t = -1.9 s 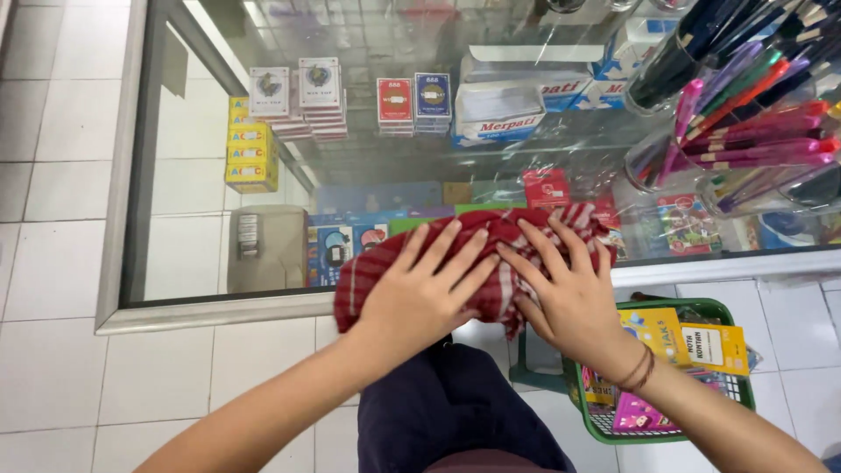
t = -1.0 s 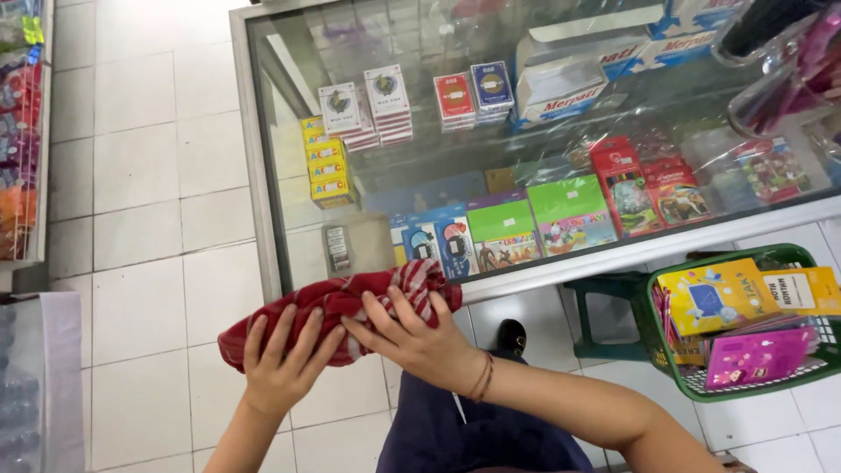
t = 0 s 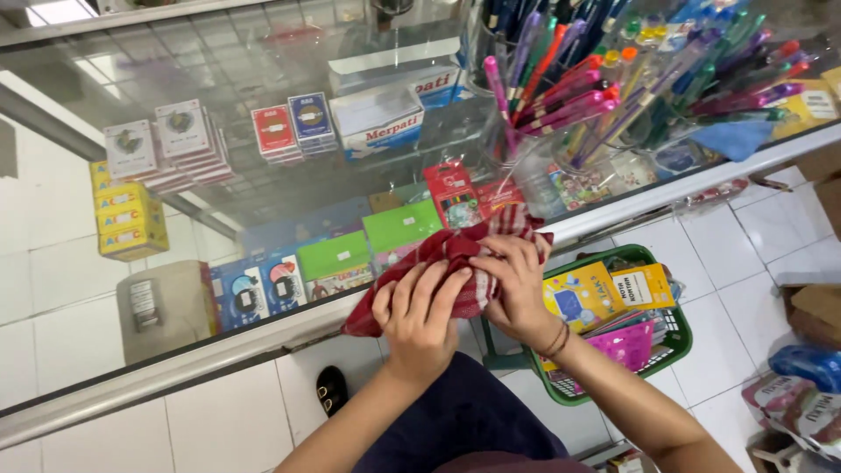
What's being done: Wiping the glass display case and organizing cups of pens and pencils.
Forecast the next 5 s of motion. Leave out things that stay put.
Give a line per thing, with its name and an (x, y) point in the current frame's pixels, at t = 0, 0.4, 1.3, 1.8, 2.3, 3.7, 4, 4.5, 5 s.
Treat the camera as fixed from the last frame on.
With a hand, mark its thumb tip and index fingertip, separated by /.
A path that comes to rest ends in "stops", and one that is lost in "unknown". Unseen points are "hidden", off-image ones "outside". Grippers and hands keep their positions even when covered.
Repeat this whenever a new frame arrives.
red checked cloth: (453, 269) (707, 268) (833, 93) stops
blue cloth: (733, 137) (733, 137) (744, 126) (781, 206) (446, 301) (160, 405) (243, 411) (178, 350) (95, 458)
clear cup of mostly pink and orange pens: (526, 118) (526, 118) (511, 116) (464, 140) (482, 162) (361, 255) (312, 282) (138, 438) (229, 356)
left hand: (451, 299)/(464, 266) (585, 252)/(630, 197) (509, 159)/(499, 141) (454, 186)/(443, 162) (485, 341)/(412, 261) (280, 428)/(233, 383) (285, 420)/(286, 416) (199, 357)/(222, 294) (241, 460)/(126, 436)
right hand: (483, 289)/(472, 261) (681, 268)/(762, 270) (731, 121)/(752, 97) (787, 219)/(791, 205) (485, 324)/(483, 296) (359, 306)/(359, 266) (383, 299)/(314, 266) (183, 436)/(203, 294) (261, 399)/(262, 288)

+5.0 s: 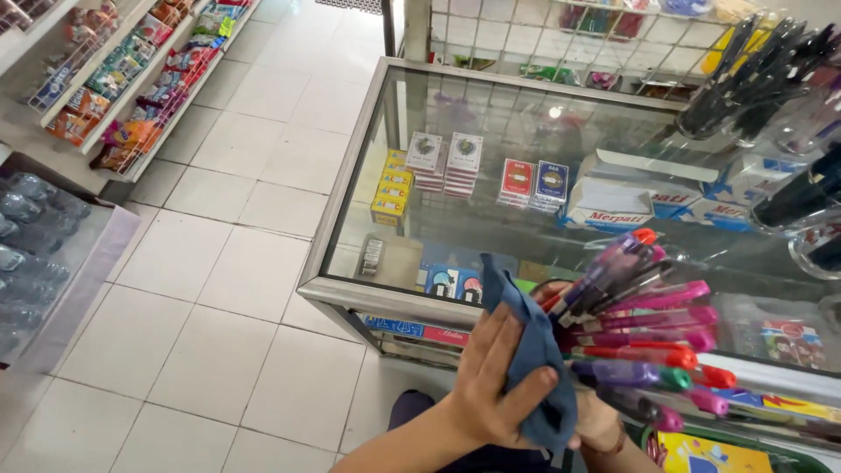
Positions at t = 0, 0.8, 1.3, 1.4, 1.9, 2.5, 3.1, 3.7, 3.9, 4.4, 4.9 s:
blue cloth: (532, 355) (481, 351) (436, 319) (429, 323) (439, 369) (445, 341) (524, 364) (662, 403) (657, 299) (656, 272) (656, 272)
clear cup of mostly pink and orange pens: (611, 335) (532, 317) (491, 324) (488, 321) (473, 329) (498, 335) (667, 412) outside outside outside outside
left hand: (559, 414)/(534, 352) (487, 370)/(456, 301) (430, 307)/(465, 273) (419, 316)/(455, 271) (423, 381)/(410, 331) (438, 367)/(453, 289) (546, 385)/(566, 341) (718, 384)/(717, 373) (752, 321)/(746, 282) outside outside
right hand: (561, 380)/(557, 300) (520, 401)/(554, 305) (523, 395)/(515, 302) (532, 393)/(509, 299) (488, 386)/(521, 306) (539, 407)/(564, 318) (627, 456)/(637, 376) outside outside outside outside

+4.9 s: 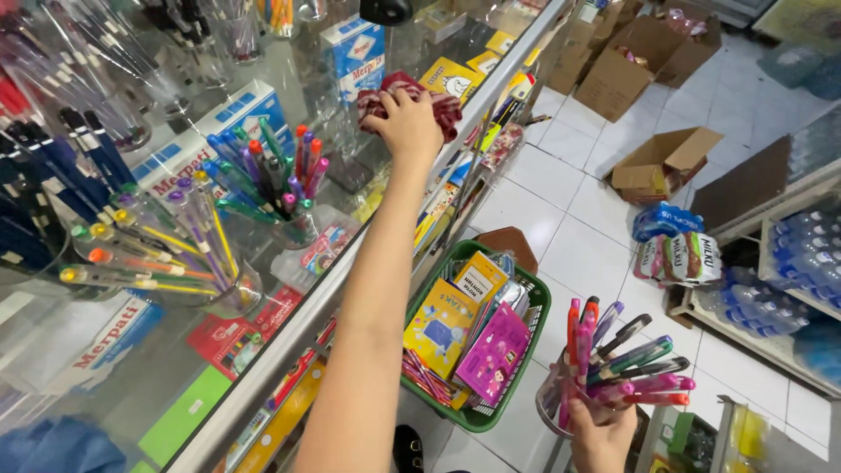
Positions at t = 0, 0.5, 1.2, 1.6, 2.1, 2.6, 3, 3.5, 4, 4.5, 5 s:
red checked cloth: (410, 108) (508, 341) (399, 441) outside outside outside outside outside (25, 460) stops
clear cup of mostly pink and orange pens: (598, 374) (576, 327) (486, 385) (392, 429) outside outside outside (196, 407) outside outside outside
left hand: (434, 124)/(420, 100) (546, 391)/(524, 299) outside/(402, 464) outside outside outside outside outside outside outside outside
right hand: (572, 398)/(595, 368) (555, 377)/(561, 316) (506, 414)/(462, 337) outside/(403, 393) outside/(315, 467) outside outside (207, 458)/(248, 390) outside/(82, 452) outside outside

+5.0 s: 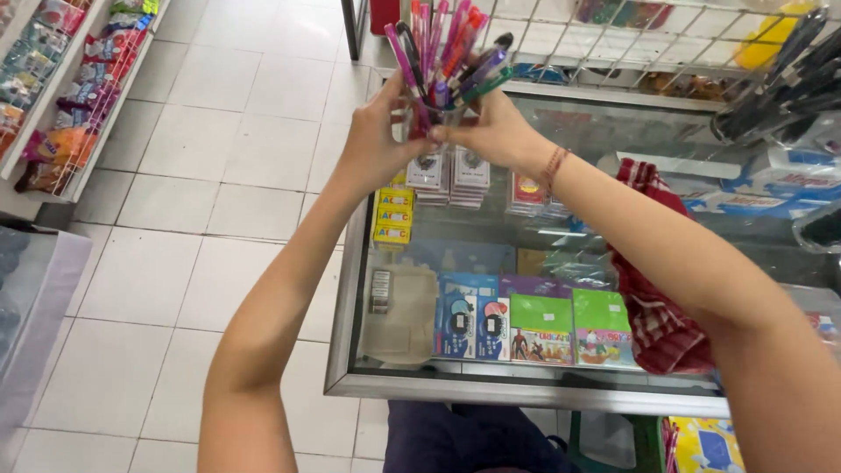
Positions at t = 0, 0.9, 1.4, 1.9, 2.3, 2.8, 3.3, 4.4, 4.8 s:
red checked cloth: (657, 282) (657, 282) (657, 282) (657, 282) (705, 315) (782, 303) stops
blue cloth: (742, 327) (742, 327) (742, 327) (742, 327) (742, 327) (742, 327) (795, 289) outside outside
clear cup of mostly pink and orange pens: (434, 85) (420, 71) (430, 72) (454, 67) stops
left hand: (442, 143)/(416, 60) (421, 121)/(393, 53) (425, 132)/(396, 68) (562, 235)/(557, 206) (838, 325)/outside (840, 416)/outside outside/(839, 295) outside outside
right hand: (436, 135)/(445, 72) (423, 120)/(426, 77) (438, 128)/(447, 71) (650, 313)/(663, 219) outside outside outside outside outside

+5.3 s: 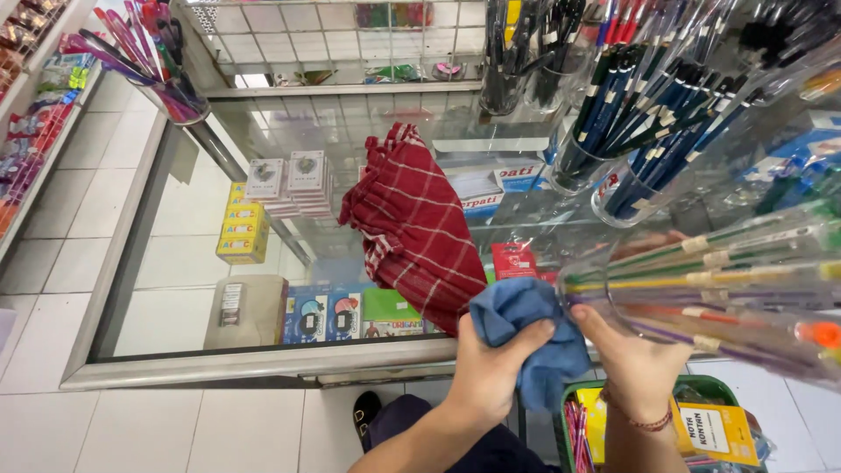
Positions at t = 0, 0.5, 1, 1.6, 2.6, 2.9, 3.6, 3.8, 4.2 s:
blue cloth: (532, 335) (547, 370) (481, 343) (359, 360) (163, 312) (153, 330) (185, 305) (236, 293) (228, 300)
clear cup of transparent gel pens with colored caps: (683, 289) (634, 279) (576, 308) (350, 273) (282, 277) (223, 280) (196, 278) (208, 305) (255, 323)
left hand: (544, 327)/(538, 296) (576, 383)/(558, 331) (481, 338)/(497, 282) (323, 362)/(311, 289) (65, 323)/(121, 264) (59, 324)/(127, 264) (107, 296)/(155, 258) (175, 290)/(210, 266) (175, 291)/(220, 284)
right hand: (575, 308)/(655, 244) (575, 356)/(601, 289) (574, 404)/(587, 272) (369, 343)/(407, 242) (298, 336)/(310, 273) (260, 332)/(295, 253) (183, 345)/(256, 246) (187, 326)/(275, 242) (240, 311)/(281, 270)

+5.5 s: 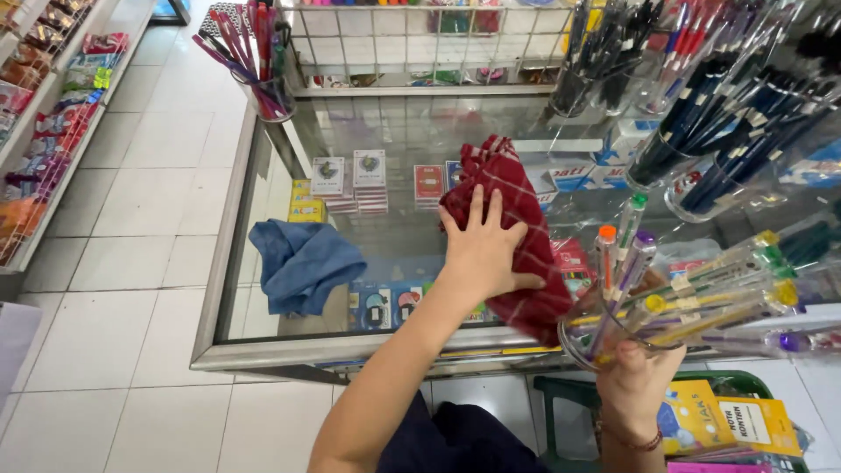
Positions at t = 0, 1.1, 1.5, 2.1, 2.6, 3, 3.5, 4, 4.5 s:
red checked cloth: (510, 236) (573, 409) (536, 340) (515, 356) (495, 310) (415, 327) (387, 271) (365, 298) (329, 220)
clear cup of transparent gel pens with colored caps: (644, 309) (628, 303) (631, 350) (603, 332) (570, 290) (477, 284) (494, 290) (471, 269) (457, 185)
left hand: (537, 294)/(518, 235) (567, 366)/(568, 346) (556, 404)/(548, 363) (541, 387)/(533, 336) (556, 388)/(528, 327) (440, 354)/(440, 313) (412, 328)/(404, 283) (386, 293)/(391, 279) (338, 292)/(340, 234)
right hand: (625, 344)/(637, 275) (642, 392)/(606, 310) (614, 388)/(597, 313) (619, 340)/(573, 310) (578, 381)/(572, 276) (524, 366)/(522, 265) (425, 342)/(458, 263) (394, 301)/(447, 231) (440, 207)/(450, 169)

